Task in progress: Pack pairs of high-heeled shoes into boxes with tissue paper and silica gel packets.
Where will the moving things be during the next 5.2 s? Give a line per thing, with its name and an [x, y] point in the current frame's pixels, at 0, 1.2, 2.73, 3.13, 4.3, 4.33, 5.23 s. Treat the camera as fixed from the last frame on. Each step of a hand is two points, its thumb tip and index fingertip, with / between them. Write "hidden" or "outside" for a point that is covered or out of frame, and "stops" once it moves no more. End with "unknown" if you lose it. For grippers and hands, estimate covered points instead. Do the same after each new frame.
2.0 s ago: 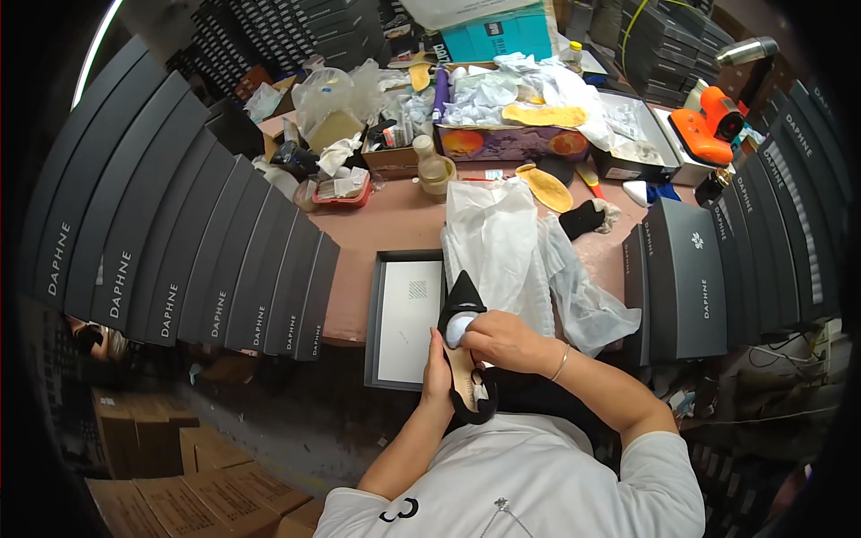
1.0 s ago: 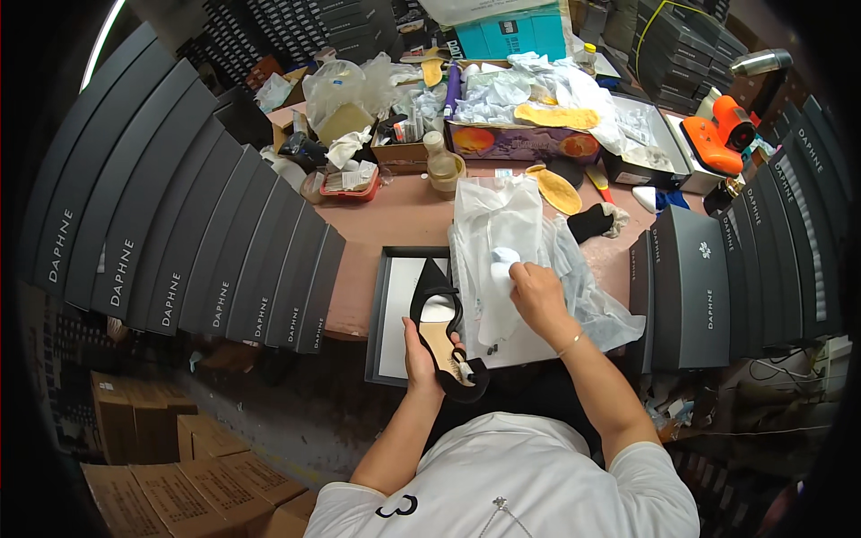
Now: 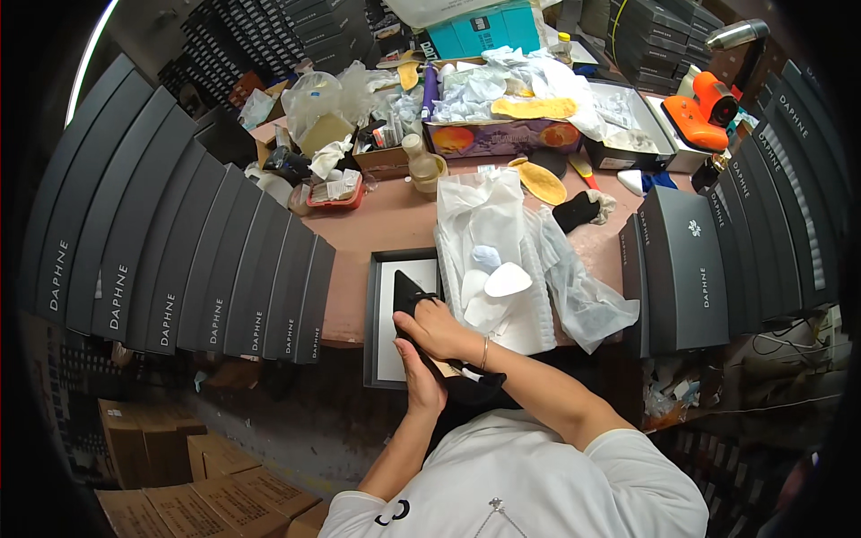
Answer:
black pointed high-heeled shoe: [439, 343] [431, 364] [457, 319] [455, 395] [434, 343] stops
crumpled pale blue paper wad: [486, 257] [486, 257] [486, 257] [486, 257] [453, 295] [443, 321] hidden
white toe insert: [507, 280] [507, 280] [507, 280] [507, 280] [427, 319] [426, 318] hidden
left hand: [392, 340]/[418, 316] [392, 315]/[405, 303] [399, 291]/[427, 287] [414, 340]/[448, 341] [405, 329]/[438, 325] [405, 329]/[441, 325] [426, 337]/[435, 304]
right hand: [404, 333]/[397, 322] [391, 367]/[401, 328] [482, 308]/[482, 302] [443, 376]/[443, 362] [464, 300]/[459, 276] [458, 321]/[448, 298] [531, 310]/[541, 251]

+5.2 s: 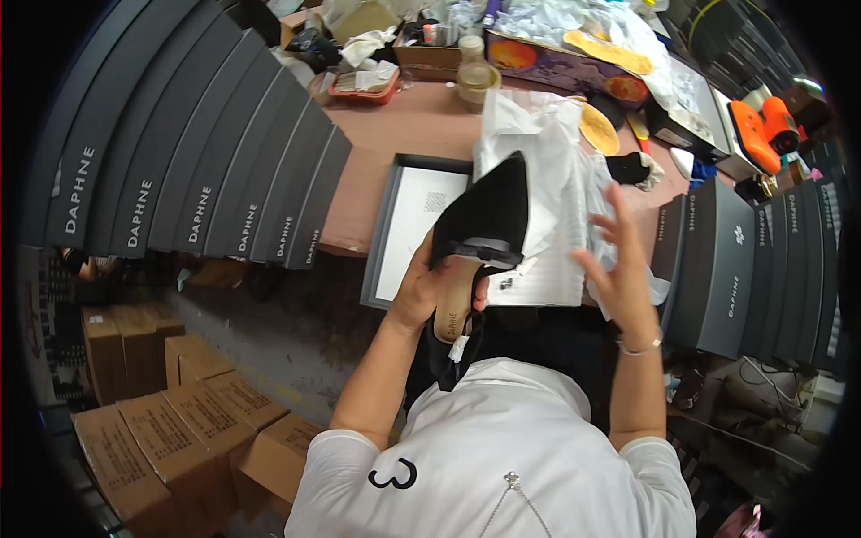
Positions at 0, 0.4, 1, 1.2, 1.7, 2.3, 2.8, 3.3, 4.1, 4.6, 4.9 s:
black pointed high-heeled shoe: [468, 272] [401, 190] stops
black pointed high-heeled shoe: hidden hidden [524, 181] [509, 227] [626, 165] [495, 293] [469, 287] [467, 289] [470, 298] [467, 269] [449, 291]
white translucent shoe bag: [596, 222] [612, 225] [490, 265] [434, 287] [518, 156] [540, 173] stops
crumpled pale blue paper wad: hidden hidden hidden hidden hidden hidden [477, 271] [537, 191] stops
white toe insert: hidden hidden hidden hidden hidden hidden [459, 257] [460, 259] [465, 257] [539, 233] [539, 233]
left hand: [459, 259]/[474, 221] [469, 244]/[434, 184] [429, 238]/[469, 233] [392, 230]/[456, 240] [506, 267]/[503, 241] [476, 247]/[523, 272] [428, 256]/[485, 261] [429, 255]/[484, 258] [423, 262]/[473, 259] [416, 254]/[452, 233] [402, 223]/[429, 219]
right hand: [577, 257]/[605, 197] [615, 266]/[625, 257] [475, 317]/[468, 283] [522, 294]/[529, 243] [649, 207]/[651, 196] [529, 265]/[527, 237] [505, 280]/[505, 260] [479, 275]/[479, 265] [469, 280]/[467, 269] [432, 268]/[434, 248] [412, 285]/[423, 262]

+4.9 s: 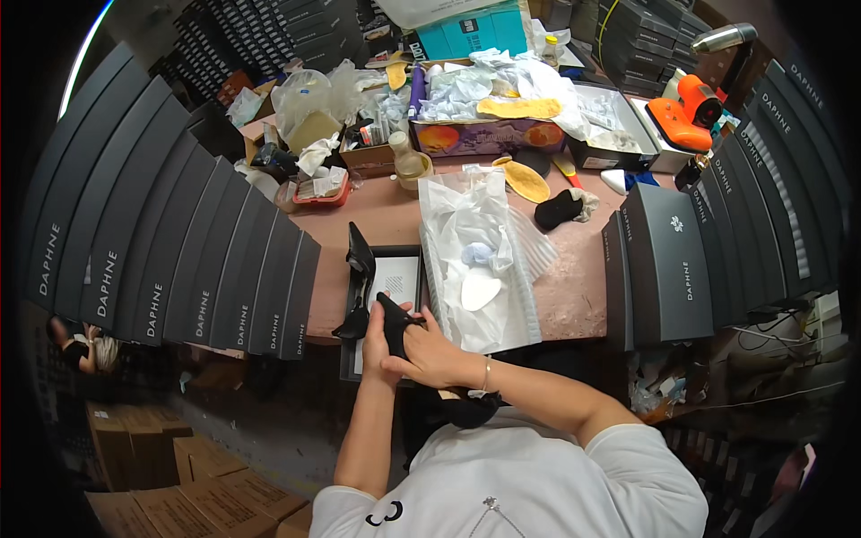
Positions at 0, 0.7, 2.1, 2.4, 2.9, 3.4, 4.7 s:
black pointed high-heeled shoe: [421, 356] [428, 359] [437, 369] [432, 376] [432, 373] [441, 367] [455, 351]
crumpled pale blue paper wad: [478, 254] [478, 254] [478, 254] [478, 254] [478, 254] [478, 254] [449, 324]
white toe insert: [480, 289] [480, 289] [454, 364] [436, 364] [427, 353] [431, 342] hidden
thin white toe pad: hidden hidden hidden [474, 314] [463, 314] [436, 346] hidden
left hand: [369, 306]/[393, 300] [377, 308]/[389, 301] [395, 346]/[432, 337] [429, 360]/[431, 348] [429, 352]/[448, 352] [419, 345]/[435, 338] [458, 336]/[461, 329]
right hand: [387, 356]/[395, 337] [392, 356]/[401, 350] [465, 357]/[466, 345] [464, 317]/[467, 301] [471, 325]/[465, 312] [451, 324]/[430, 281] [450, 328]/[444, 278]

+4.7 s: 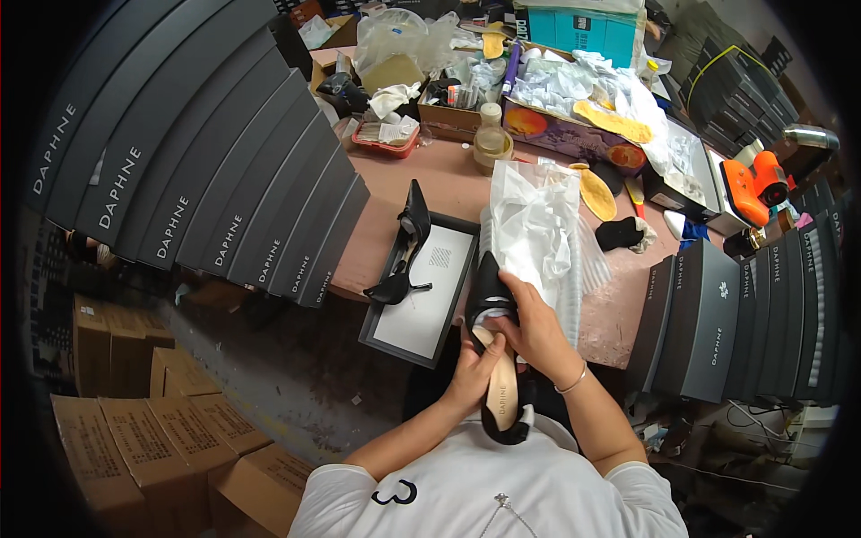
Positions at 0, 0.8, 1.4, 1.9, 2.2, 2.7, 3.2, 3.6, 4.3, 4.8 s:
black pointed high-heeled shoe: [408, 246] [408, 246] [432, 239] [468, 340] [476, 344] [482, 331] [482, 328] [444, 256] [442, 233] [498, 353]
black pointed high-heeled shoe: [495, 347] [519, 289] [523, 277] [520, 331] [526, 335] [530, 325] [529, 327] [539, 305] [619, 295] [623, 287]
crumpled pale blue paper wad: [492, 316] [516, 280] [530, 256] hidden hidden hidden hidden hidden [619, 278] [625, 273]
left hand: [502, 333]/[504, 325] [392, 296]/[375, 272] [430, 260]/[438, 240] [458, 301]/[484, 298] [463, 307]/[489, 301] [464, 325]/[497, 307] [463, 311]/[491, 305] [514, 345]/[509, 293] [461, 245]/[428, 223] [472, 382]/[516, 352]
right hand: [496, 322]/[507, 270] [534, 283]/[539, 252] [536, 296]/[524, 280] [543, 304]/[516, 309] [551, 310]/[523, 310] [555, 327]/[527, 337] [553, 318]/[527, 322] [561, 294]/[541, 287] [601, 350]/[624, 330] [560, 398]/[543, 323]

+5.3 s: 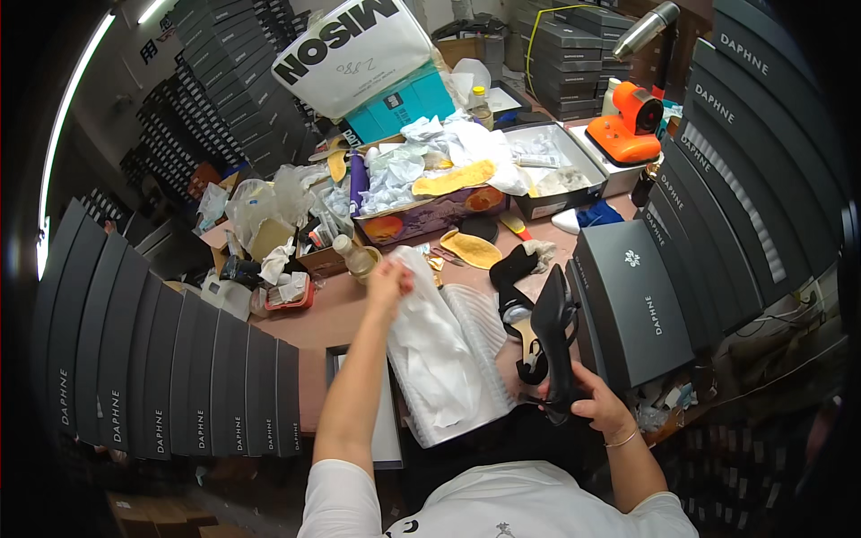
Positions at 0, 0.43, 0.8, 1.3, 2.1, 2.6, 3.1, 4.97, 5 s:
black pointed high-heeled shoe: [554, 339] [561, 391] [512, 394] [571, 435] [567, 435] [509, 428] [488, 427] [424, 375] [425, 375]
white translucent shoe bag: hidden [436, 219] [465, 238] stops
white translucent shoe bag: [430, 336] [450, 282] [472, 347] [562, 326] [530, 358] [505, 360] [482, 372] [448, 392] [449, 392]
left hand: [397, 255]/[400, 256] [433, 286]/[422, 289] [415, 367]/[419, 361] [512, 396]/[525, 351] [516, 432]/[540, 400] [456, 415]/[450, 381] [435, 424]/[414, 396] [495, 475]/[498, 472] [500, 482]/[501, 476]
right hand: [576, 409]/[551, 370] [621, 455]/[556, 426] [542, 437]/[520, 392] [623, 473]/[570, 422] [606, 443]/[551, 420] [567, 455]/[512, 416] [494, 431]/[488, 397] [430, 401]/[440, 349] [427, 404]/[435, 352]

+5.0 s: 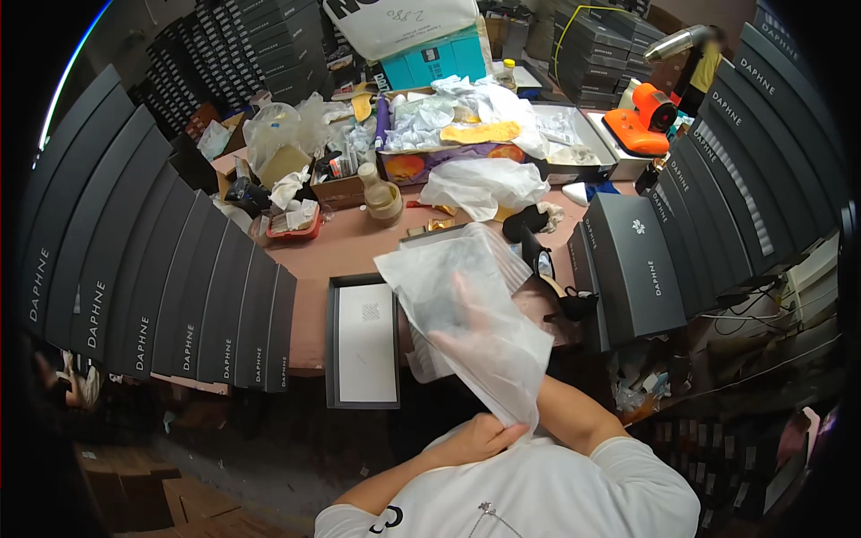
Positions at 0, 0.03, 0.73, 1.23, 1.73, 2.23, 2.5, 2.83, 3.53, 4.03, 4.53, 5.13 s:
black pointed high-heeled shoe: [451, 299] [451, 299] [517, 298] [553, 247] [432, 296] [437, 301] hidden hidden hidden hidden hidden hidden
black pointed high-heeled shoe: [550, 276] [550, 276] [550, 276] [550, 276] [550, 276] [550, 276] [550, 276] [550, 276] [550, 276] [552, 279] [545, 278] [470, 376]
white translucent shoe bag: [483, 186] [483, 186] [483, 186] [483, 186] [483, 186] [483, 186] [483, 186] [483, 186] [432, 245] [431, 273] [437, 282] [421, 281]
white translucent shoe bag: [471, 320] [471, 321] [517, 290] [545, 251] [438, 299] [441, 302] [429, 292] hidden hidden hidden hidden hidden
crumpled pale blue paper wad: [545, 264] [545, 264] [545, 264] [545, 264] [545, 264] [545, 264] [545, 264] [545, 264] [545, 264] [542, 262] [540, 263] [452, 359]
white ribbed foam liner sheet: [528, 274] [528, 274] [528, 274] [528, 274] [528, 274] [489, 275] [433, 279] [479, 285] [484, 291] stops
small clear packet: [452, 330] [452, 330] [452, 330] [463, 327] [448, 313] hidden hidden hidden hidden hidden hidden hidden
left hand: [502, 417]/[502, 417] [506, 426]/[505, 422] [513, 363]/[489, 316] [454, 329]/[455, 322] [438, 320]/[436, 309] [411, 371]/[424, 371] [447, 367]/[445, 355] [456, 334]/[447, 314] [418, 286]/[420, 280] [404, 330]/[394, 309] [418, 306]/[420, 287] [379, 328]/[391, 326]
right hand: [453, 327]/[469, 275] [448, 330]/[463, 278] [546, 301]/[519, 283] [550, 271]/[539, 250] [445, 327]/[441, 292] [449, 343]/[463, 330] [449, 352]/[453, 341] [515, 260]/[517, 242] [474, 332]/[471, 315] [565, 309]/[578, 301] [558, 310]/[557, 297] [522, 395]/[512, 385]

